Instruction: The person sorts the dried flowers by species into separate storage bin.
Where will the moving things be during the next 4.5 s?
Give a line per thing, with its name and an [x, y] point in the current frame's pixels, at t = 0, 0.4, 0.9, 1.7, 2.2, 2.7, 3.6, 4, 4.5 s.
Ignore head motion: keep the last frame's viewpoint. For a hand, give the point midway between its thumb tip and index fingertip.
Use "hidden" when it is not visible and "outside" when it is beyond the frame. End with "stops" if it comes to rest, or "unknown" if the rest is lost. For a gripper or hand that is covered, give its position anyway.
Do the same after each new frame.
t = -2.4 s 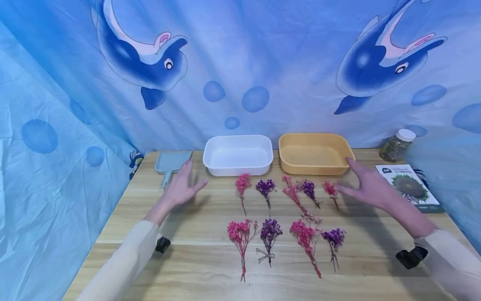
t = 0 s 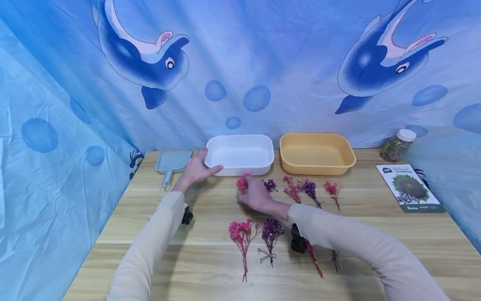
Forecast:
small pink dried flower sprig: [243, 186] [241, 186] [240, 187] [237, 184] [240, 169] [237, 161] [232, 151] [229, 153] [227, 156]
right hand: [237, 187] [236, 191] [236, 190] [233, 189] [239, 176] [238, 165] [234, 156] [231, 157] [229, 159]

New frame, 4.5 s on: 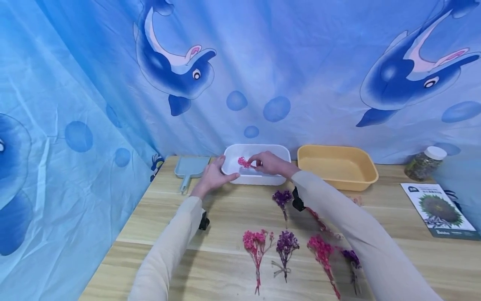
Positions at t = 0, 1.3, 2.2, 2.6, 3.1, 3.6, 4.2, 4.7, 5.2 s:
slender pink dried flower sprig: [311, 201] [311, 201] [311, 201] [311, 201] [310, 204] [310, 205] [310, 205] [313, 197] [311, 188]
right hand: [247, 167] [261, 161] [313, 195] [313, 207] [309, 208] [307, 209] [309, 208] [308, 202] [306, 191]

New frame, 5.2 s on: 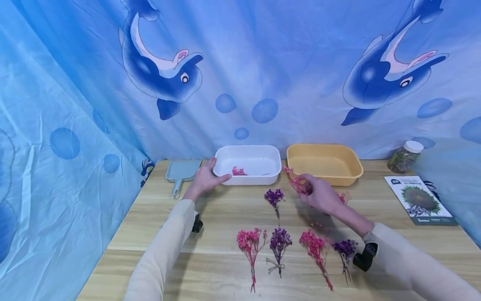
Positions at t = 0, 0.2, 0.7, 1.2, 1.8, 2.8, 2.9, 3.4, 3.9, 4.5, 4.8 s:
slender pink dried flower sprig: [299, 185] [293, 178] [273, 166] [261, 158] [252, 157] [246, 162] [246, 162] [251, 167] stops
right hand: [296, 188] [291, 183] [272, 170] [261, 161] [251, 160] [245, 165] [245, 165] [249, 161] [278, 156] [321, 171] [339, 185]

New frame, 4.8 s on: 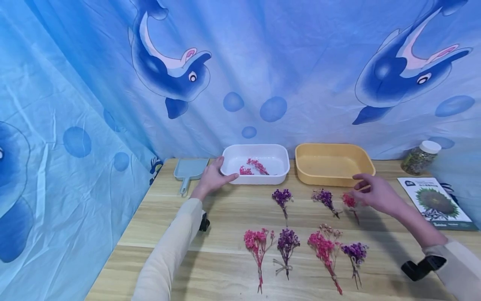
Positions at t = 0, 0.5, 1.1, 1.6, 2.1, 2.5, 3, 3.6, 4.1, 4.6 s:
right hand: [349, 186] [362, 202] [355, 202] [352, 202] stops

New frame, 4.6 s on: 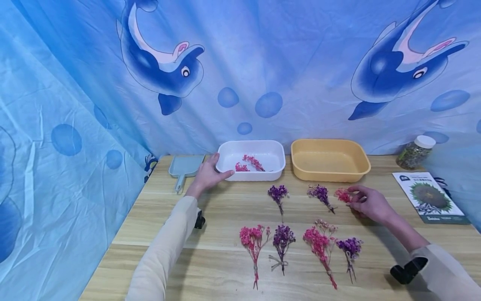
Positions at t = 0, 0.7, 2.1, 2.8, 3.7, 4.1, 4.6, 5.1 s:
short pink dried flower sprig: [345, 196] [344, 196] [341, 188] [314, 170] [285, 156] [275, 154] [269, 153] [262, 154]
right hand: [347, 200] [347, 200] [344, 190] [317, 172] [285, 157] [276, 154] [268, 153] [262, 154]

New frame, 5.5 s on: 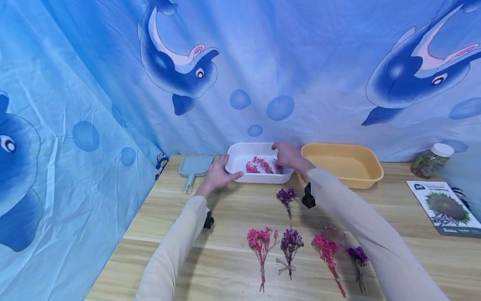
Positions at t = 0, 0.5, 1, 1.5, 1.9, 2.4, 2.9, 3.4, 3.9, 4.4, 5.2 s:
large pink dried flower bunch: [261, 244] [261, 244] [261, 244] [261, 244] [261, 244] [261, 244] [261, 244] [260, 243] [255, 243] [252, 243] [253, 231]
right hand: [272, 155] [281, 150] [295, 156] [289, 180] [279, 203] [268, 232] [260, 247] [256, 247] [251, 250] [253, 248] [251, 236]

